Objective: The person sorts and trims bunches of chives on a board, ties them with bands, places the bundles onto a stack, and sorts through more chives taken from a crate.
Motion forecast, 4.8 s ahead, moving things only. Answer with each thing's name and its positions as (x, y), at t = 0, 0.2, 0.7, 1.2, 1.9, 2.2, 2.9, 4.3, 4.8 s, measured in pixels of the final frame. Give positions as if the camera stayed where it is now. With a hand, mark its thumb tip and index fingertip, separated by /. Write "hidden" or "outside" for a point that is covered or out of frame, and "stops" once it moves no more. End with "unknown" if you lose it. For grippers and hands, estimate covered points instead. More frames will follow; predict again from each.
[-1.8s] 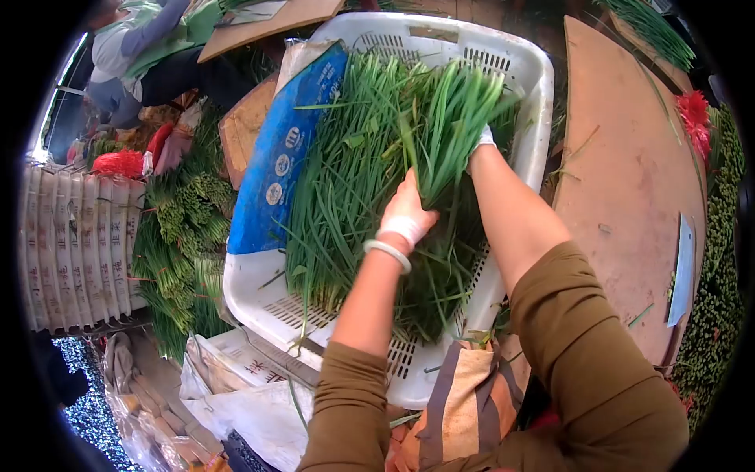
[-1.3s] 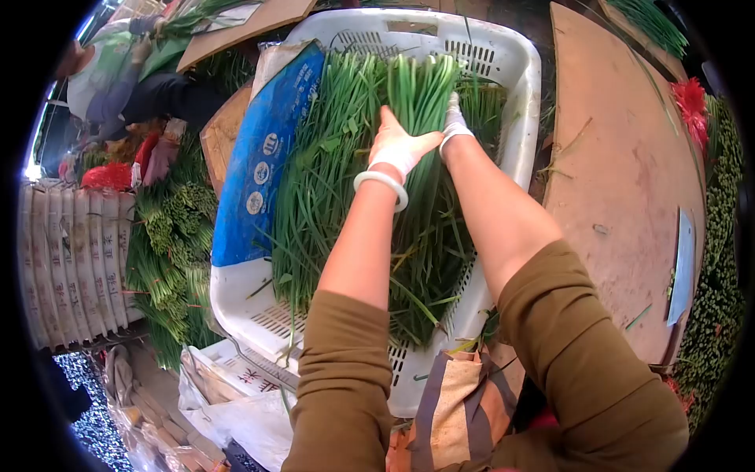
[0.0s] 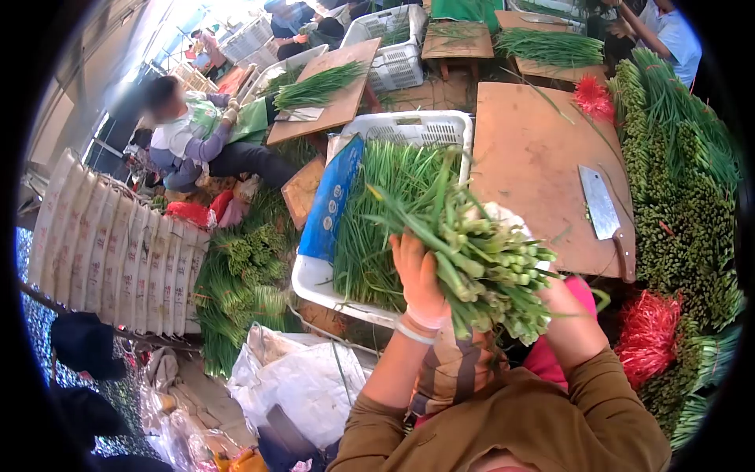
large bunch of chives: (472, 254) (526, 241) (543, 219) (540, 226) (538, 221) (543, 214) (538, 216) (537, 222) (542, 221)
left hand: (463, 270)/(428, 240) (521, 249)/(512, 218) (520, 275)/(526, 248) (478, 231)/(480, 222) (514, 236)/(495, 208) (532, 234)/(522, 200) (516, 228)/(490, 208) (494, 223)/(479, 211) (502, 226)/(482, 213)
right hand: (486, 210)/(467, 225) (574, 192)/(539, 202) (565, 247)/(562, 257) (613, 198)/(611, 188) (595, 182)/(601, 182) (478, 163)/(473, 146) outside (573, 186)/(579, 181) (596, 151)/(596, 161)

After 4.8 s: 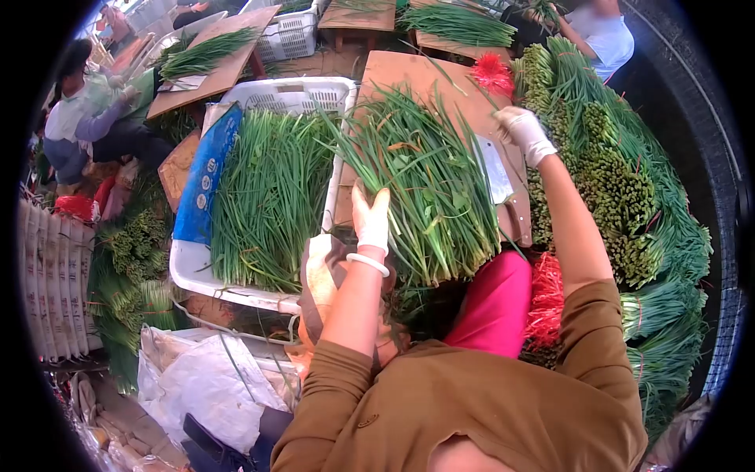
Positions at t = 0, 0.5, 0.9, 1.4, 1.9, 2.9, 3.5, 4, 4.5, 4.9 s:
leafy weed sprig: (446, 203) (446, 203) (446, 203) (446, 203) (469, 190) (553, 144) (484, 318) stops
left hand: (383, 190)/(361, 178) (390, 190)/(364, 176) (380, 192)/(358, 182) (373, 191)/(348, 184) (347, 190)/(351, 184) (369, 186)/(366, 179) (376, 197)/(364, 187) (385, 208)/(352, 179) (381, 210)/(361, 184) (373, 192)/(356, 182)
right hand: (492, 116)/(490, 126) (481, 134)/(490, 132) (515, 138)/(520, 141) (534, 228)/(527, 223) (417, 185)/(409, 161) (596, 134)/(582, 124) (479, 210)/(476, 200) (453, 207)/(445, 196) (447, 215)/(432, 209) (553, 252)/(548, 235)

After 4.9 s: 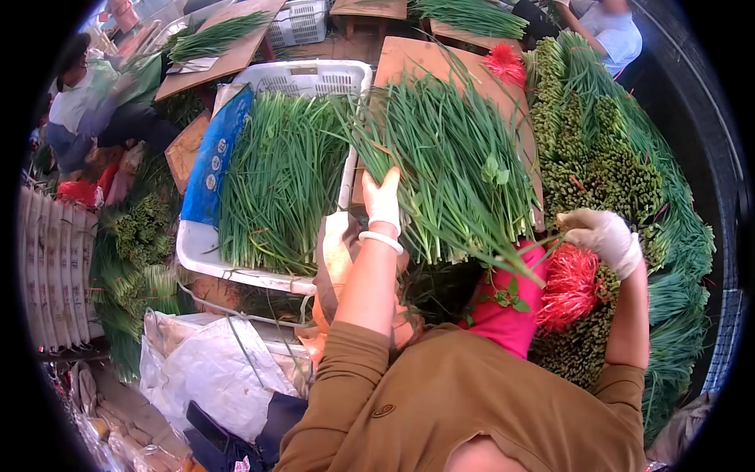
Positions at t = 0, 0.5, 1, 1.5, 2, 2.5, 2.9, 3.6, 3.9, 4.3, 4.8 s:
large bunch of chives: (446, 165) (444, 165) (444, 164) (448, 164) (447, 171) (459, 169) (482, 155) (508, 162) stops
handful of chives: hidden hidden hidden hidden hidden hidden (424, 196) (419, 187) (393, 161) (491, 39) (486, 73)
left hand: (393, 170)/(375, 161) (396, 166)/(388, 161) (415, 180)/(402, 161) (402, 179)/(387, 164) (403, 173)/(379, 157) (401, 166)/(380, 158) (388, 162)/(372, 157) (411, 171)/(391, 156) (398, 167)/(391, 155) (508, 107)/(473, 45) (494, 120)/(481, 85)
right hand: (572, 231)/(567, 215) (490, 232)/(479, 204) (467, 178)/(455, 139) (467, 167)/(472, 136) (521, 203)/(519, 184) (471, 200)/(478, 186) (454, 162)/(459, 168) (457, 178)/(461, 182) (411, 152)/(409, 155) (532, 72)/(515, 20) (479, 59)/(480, 43)

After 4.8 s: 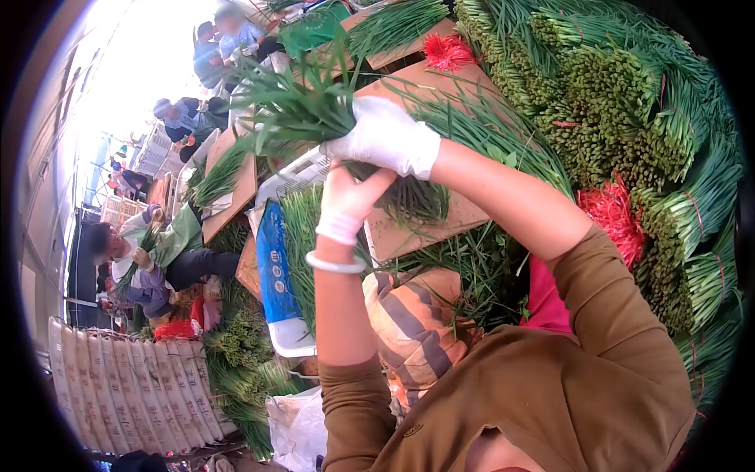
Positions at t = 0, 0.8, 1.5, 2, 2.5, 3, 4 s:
handful of chives: (354, 142) (422, 307) (363, 313) (382, 329) (377, 323) (388, 346) (332, 350)
left hand: (392, 167)/(373, 140) (374, 283)/(375, 253) (311, 353)/(320, 332) (314, 355)/(323, 332) (315, 356)/(323, 347) (307, 369)/(315, 349) (324, 339)/(308, 325)
right hand: (323, 154)/(327, 128) (355, 257)/(359, 274) (537, 233)/(526, 239) (439, 336)/(444, 344) (545, 244)/(542, 245) (473, 288)/(474, 287) (368, 329)/(367, 310)

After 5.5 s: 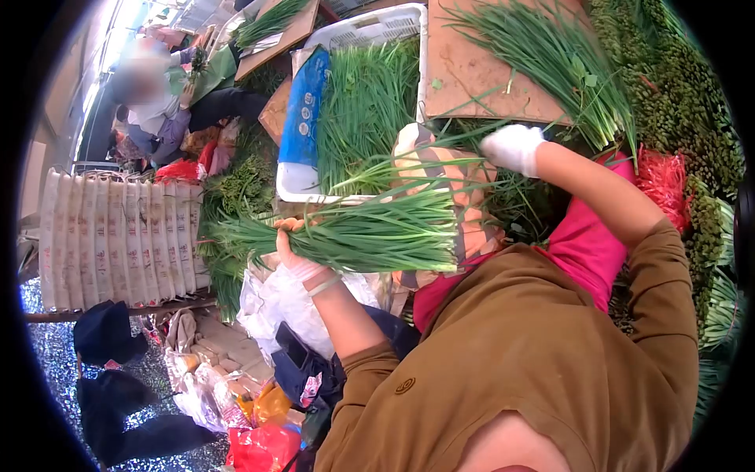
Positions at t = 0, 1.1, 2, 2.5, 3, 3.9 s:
handful of chives: (354, 236) (360, 239) (366, 242) (370, 236) (377, 211) (374, 204)
left hand: (280, 232)/(279, 223) (285, 240)/(288, 224) (291, 248)/(296, 237) (303, 252)/(311, 241) (303, 233)/(312, 219) (311, 243)/(320, 222)
right hand: (499, 156)/(499, 155) (381, 84)/(379, 82) (455, 186)/(442, 182) (462, 211)/(449, 188) (469, 185)/(463, 176) (583, 132)/(579, 121)

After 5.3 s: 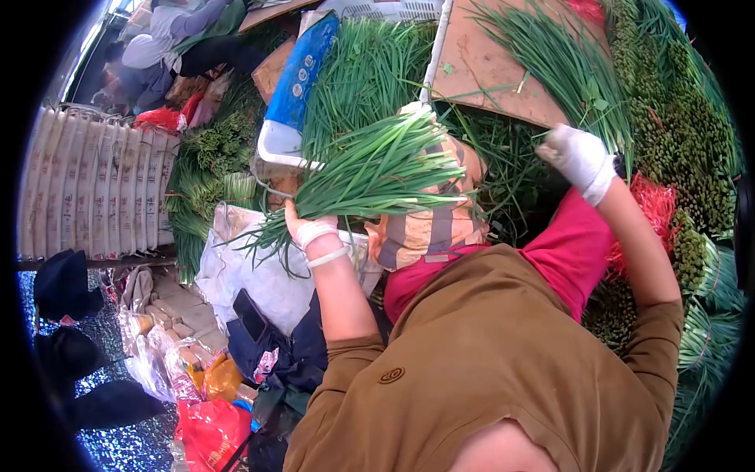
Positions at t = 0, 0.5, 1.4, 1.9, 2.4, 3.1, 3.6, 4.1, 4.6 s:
handful of chives: (363, 177) (366, 177) (372, 176) (365, 180) (350, 178) (334, 186) (322, 190) (329, 187) (366, 180)
right hand: (546, 151)/(550, 149) (461, 169)/(463, 166) (467, 132)/(461, 130) (537, 117)/(533, 110) (415, 182)/(408, 174) (385, 177)/(385, 170) (354, 163)/(350, 153) (364, 149)/(355, 141) (603, 40)/(592, 45)

